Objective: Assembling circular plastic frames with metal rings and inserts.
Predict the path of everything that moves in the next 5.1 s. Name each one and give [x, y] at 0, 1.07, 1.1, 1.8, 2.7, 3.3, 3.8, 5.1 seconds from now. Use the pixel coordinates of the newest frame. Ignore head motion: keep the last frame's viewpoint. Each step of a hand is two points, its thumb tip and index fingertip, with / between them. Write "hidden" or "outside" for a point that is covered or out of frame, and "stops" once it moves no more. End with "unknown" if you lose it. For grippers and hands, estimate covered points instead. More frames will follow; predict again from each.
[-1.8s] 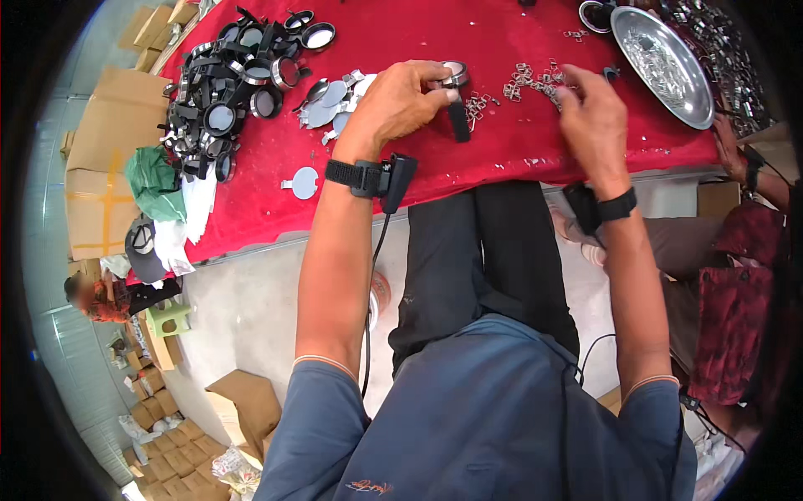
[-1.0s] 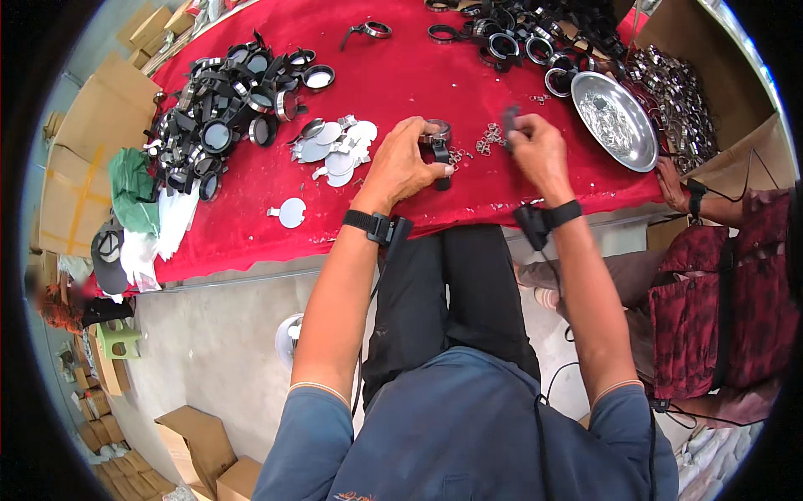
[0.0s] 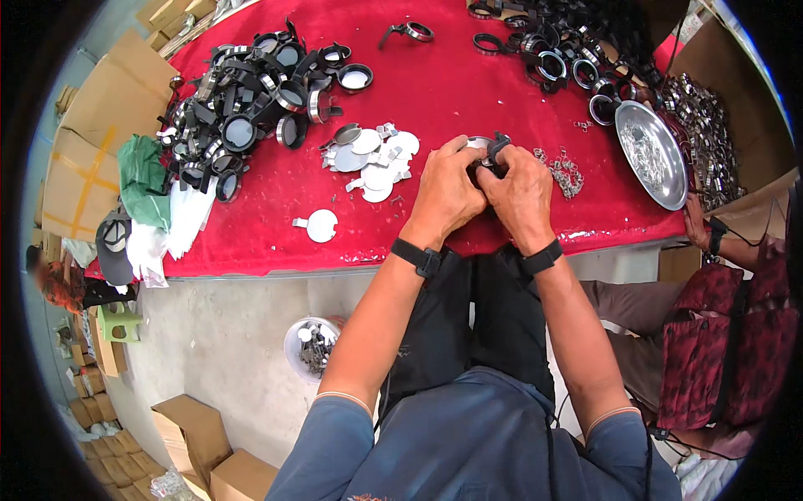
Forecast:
black handled frame with metal ring and lid: [478, 154] [480, 163] [482, 164] [479, 155] [504, 167] [247, 50] hidden hidden
small dark gray hand tool: [497, 149] [545, 159] [532, 158] [503, 149] [600, 156] [601, 171] [601, 172] [596, 167]
black handled frame with metal ring: [414, 31] [414, 31] [414, 31] [414, 31] [414, 31] [414, 31] [414, 31] [461, 158]
left hand: [482, 177]/[481, 147] [489, 201]/[476, 150] [490, 199]/[475, 148] [491, 180]/[489, 146] [506, 219]/[498, 137] [270, 66]/[252, 35] [342, 21]/outside [477, 184]/[447, 173]
right hand: [488, 169]/[498, 158] [547, 177]/[548, 167] [537, 175]/[537, 164] [491, 173]/[506, 163] [604, 170]/[605, 162] [605, 183]/[606, 176] [605, 186]/[606, 179] [593, 187]/[598, 188]

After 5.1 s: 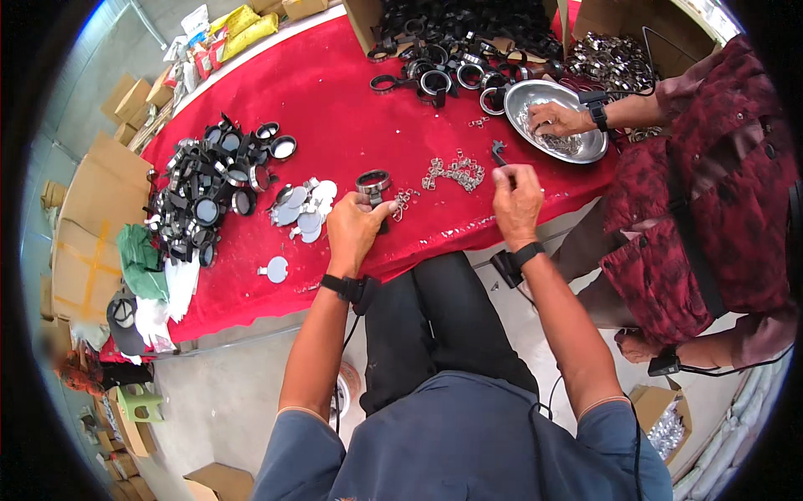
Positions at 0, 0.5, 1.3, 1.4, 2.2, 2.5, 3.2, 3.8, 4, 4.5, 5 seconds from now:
black handled frame with metal ring: [374, 188] [379, 186] [379, 186] [379, 186] [379, 186] [379, 186] [379, 187] [383, 192] [387, 191] [390, 189] [381, 192]
round metal lid with tab: hidden hidden [285, 185] [312, 211] [397, 236] [385, 170] [377, 178] [382, 179] [384, 179] [385, 178] [376, 181]
left hand: [391, 205]/[369, 203] [313, 231]/[305, 222] [294, 190]/[291, 189] [320, 200]/[314, 197] [392, 243]/[391, 230] [354, 195]/[340, 170] [382, 191]/[369, 172] [382, 193]/[379, 176] [382, 192]/[381, 177] [375, 193]/[374, 179] [370, 198]/[369, 183]
right hand: [497, 172]/[503, 172] [425, 212]/[428, 210] [419, 215]/[424, 213] [411, 214]/[416, 211] [415, 233]/[412, 229] [406, 175]/[407, 168] [390, 183]/[392, 176] [386, 189]/[394, 187] [391, 189]/[394, 183] [446, 192]/[446, 186] [411, 212]/[415, 205]

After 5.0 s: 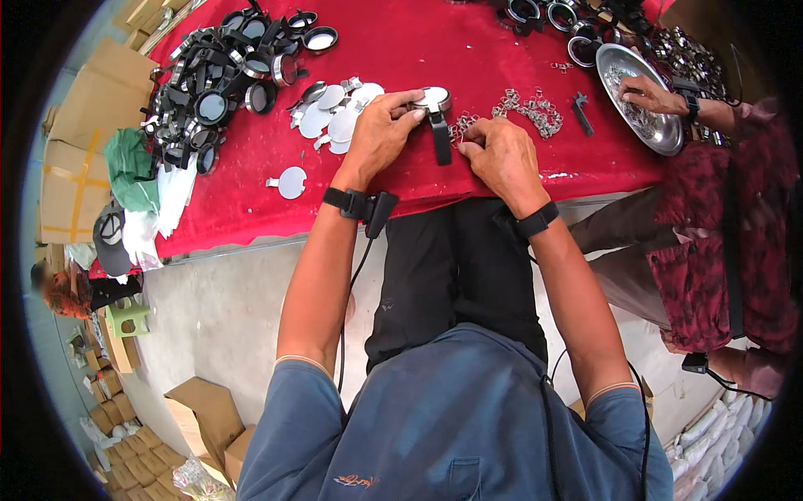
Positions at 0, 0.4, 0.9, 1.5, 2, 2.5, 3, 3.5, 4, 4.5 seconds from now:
small wire spring: hidden hidden [472, 111] [477, 88] [457, 114] [445, 137] [450, 137] [451, 116] [443, 108] [441, 108]
left hand: [420, 114]/[421, 98] [421, 115]/[420, 97] [421, 114]/[422, 95] [423, 114]/[423, 95] [427, 111]/[423, 87] [433, 140]/[433, 123] [442, 133]/[444, 132] [435, 123]/[420, 82] [437, 114]/[435, 96] [435, 111]/[432, 111]
right hand: [468, 142]/[473, 135] [490, 121]/[492, 116] [476, 107]/[479, 105] [484, 88]/[488, 84] [462, 109]/[458, 104] [451, 144]/[451, 126] [459, 144]/[461, 136] [466, 117]/[461, 110] [458, 113]/[450, 109] [453, 109]/[450, 103]

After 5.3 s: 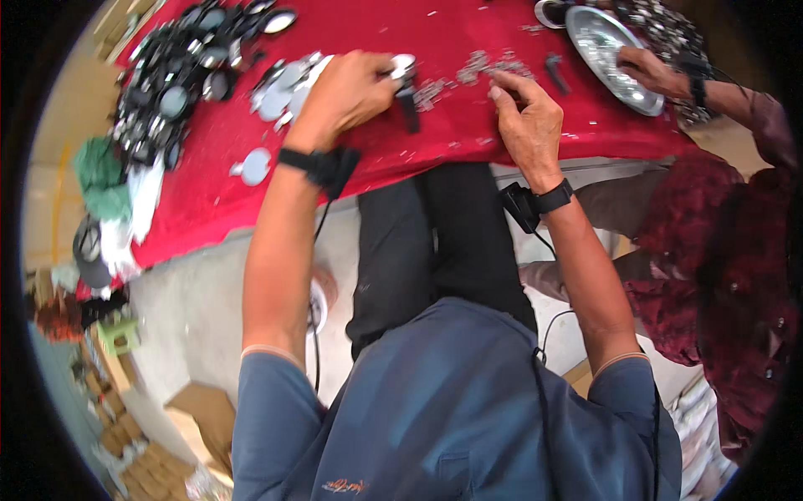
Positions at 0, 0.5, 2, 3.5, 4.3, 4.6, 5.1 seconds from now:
thin metal pin: hidden hidden [452, 66] [412, 76] [413, 78] hidden hidden
right hand: [506, 85]/[509, 69] [608, 64]/[610, 62] [463, 58]/[457, 57] [420, 72]/[414, 68] [421, 75]/[417, 77] [427, 88]/[420, 77] [522, 63]/[523, 46]

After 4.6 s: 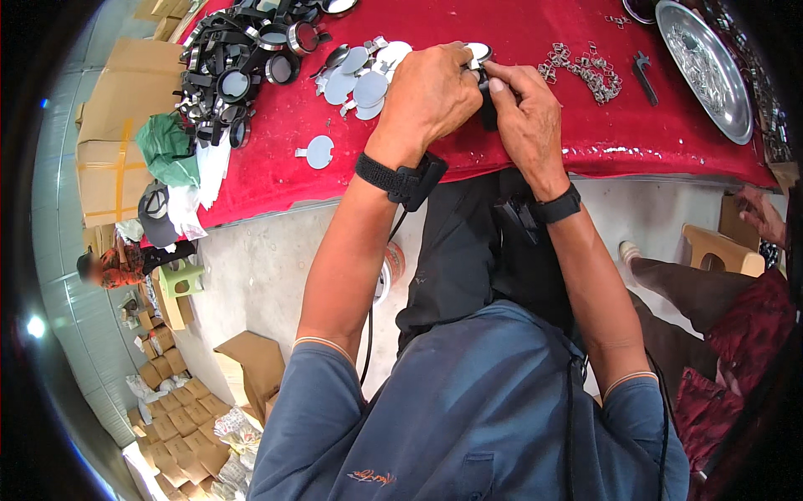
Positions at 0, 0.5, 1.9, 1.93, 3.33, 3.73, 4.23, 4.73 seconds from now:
small dark gray hand tool: [645, 78] hidden [495, 52] [497, 51] [642, 70] [647, 80] [643, 77] [640, 75]
black handled frame with metal ring: [481, 69] [482, 64] [499, 59] [498, 59] [452, 56] [272, 22] [257, 19] [257, 19]
round metal lid with tab: [477, 51] [478, 46] [489, 46] [488, 47] [447, 37] [267, 18] [257, 17] [257, 17]
left hand: [464, 73]/[470, 53] [472, 66]/[472, 48] [501, 96]/[481, 44] [499, 95]/[481, 44] [509, 160]/[435, 26] [308, 41]/[255, 9] outside outside
right hand: [495, 82]/[489, 68] [602, 59]/[603, 39] [479, 77]/[503, 61] [481, 76]/[504, 60] [646, 83]/[648, 78] [649, 93]/[651, 88] [645, 91]/[648, 86] [639, 93]/[643, 89]

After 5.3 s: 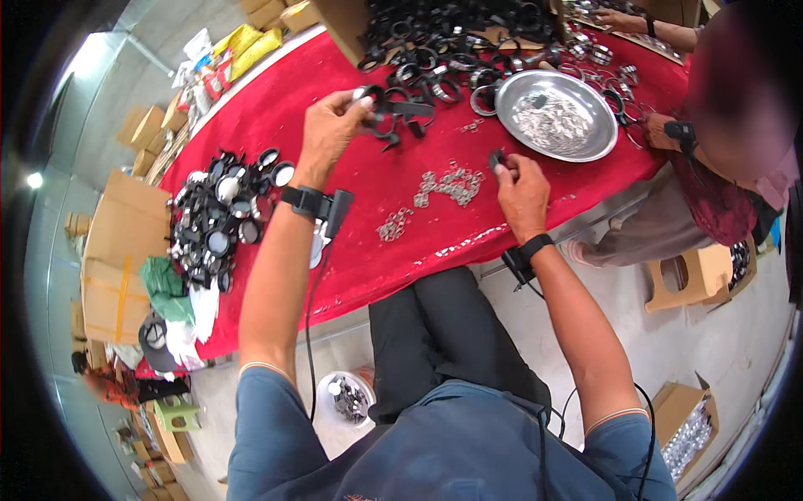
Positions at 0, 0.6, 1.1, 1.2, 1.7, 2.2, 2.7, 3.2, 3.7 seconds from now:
black handled frame with metal ring: [375, 103] [397, 242] [357, 227] [355, 211] [361, 213] stops
round metal lid with tab: hidden hidden hidden hidden hidden [312, 237] [305, 246] [347, 261] [379, 259]
left hand: [365, 100]/[366, 95] [376, 231]/[393, 220] [316, 249]/[304, 238] [319, 249]/[303, 240] [312, 244]/[303, 238] [328, 246]/[309, 230] [313, 250]/[298, 245] [361, 265]/[354, 256] [365, 260]/[360, 241]
right hand: [501, 167]/[509, 159] [432, 229]/[432, 233] [381, 246]/[389, 225] [375, 238]/[383, 214] [390, 236]/[394, 215] [399, 237]/[400, 217] [409, 242]/[410, 229] [373, 266]/[372, 255] [403, 260]/[398, 248]

